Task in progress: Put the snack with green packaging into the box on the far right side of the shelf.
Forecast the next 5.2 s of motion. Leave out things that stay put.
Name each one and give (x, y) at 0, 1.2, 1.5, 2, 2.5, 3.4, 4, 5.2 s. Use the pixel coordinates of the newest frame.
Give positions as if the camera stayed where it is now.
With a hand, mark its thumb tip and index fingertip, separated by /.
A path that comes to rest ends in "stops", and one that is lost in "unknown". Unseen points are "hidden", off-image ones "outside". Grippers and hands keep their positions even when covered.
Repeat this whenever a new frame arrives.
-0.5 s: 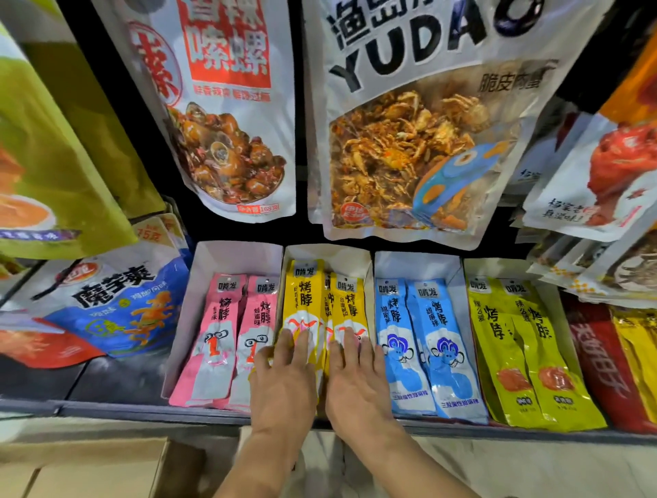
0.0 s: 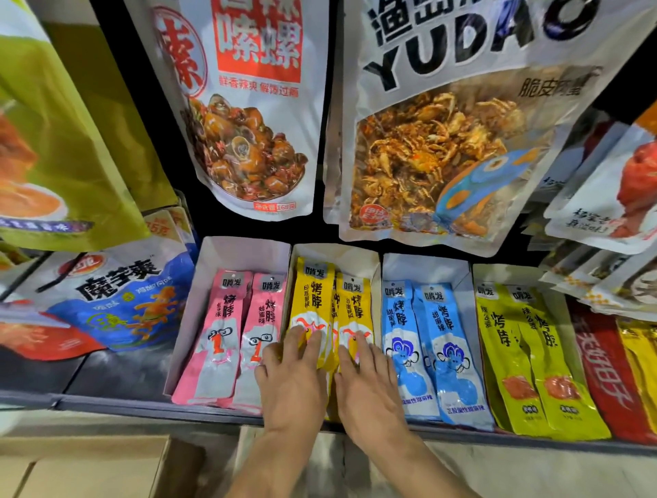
left hand: (324, 363)/(318, 323) (326, 355)/(322, 325) (325, 363)/(320, 332) (322, 352)/(317, 316) (234, 365)/(221, 340) (220, 359)/(222, 342) (218, 382)/(228, 355) (246, 351)/(239, 331)
right hand: (346, 377)/(347, 371) (332, 362)/(339, 336) (333, 368)/(346, 336) (334, 363)/(348, 330) (261, 366)/(272, 325) (238, 398)/(243, 339) (239, 395)/(235, 340) (267, 366)/(263, 328)

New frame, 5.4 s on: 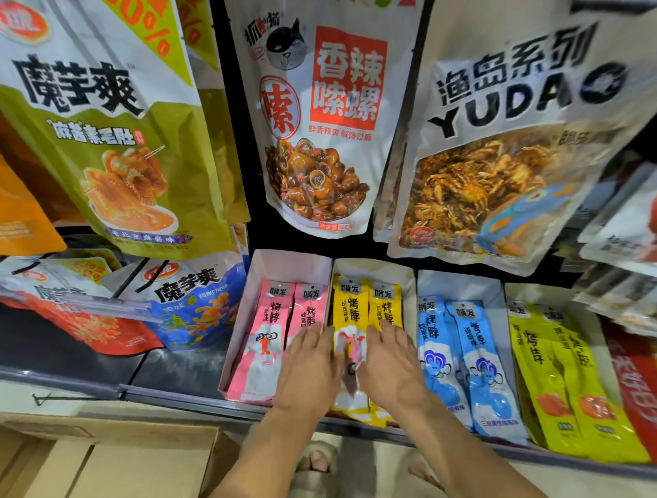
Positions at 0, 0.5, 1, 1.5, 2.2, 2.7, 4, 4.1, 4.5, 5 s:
left hand: (338, 352)/(330, 327) (361, 364)/(357, 337) (518, 396)/(506, 377) (566, 455)/(550, 405) (564, 419)/(566, 381) (565, 417)/(561, 380) (563, 420)/(561, 384) (561, 420)/(561, 385) (567, 422)/(564, 376) (565, 416)/(560, 378)
right hand: (360, 359)/(369, 322) (387, 354)/(389, 326) (529, 363)/(530, 345) (583, 393)/(588, 376) (595, 394)/(596, 372) (591, 393)/(592, 373) (580, 398)/(592, 381) (581, 398)/(593, 379) (582, 388)/(590, 380) (586, 389)/(585, 370)

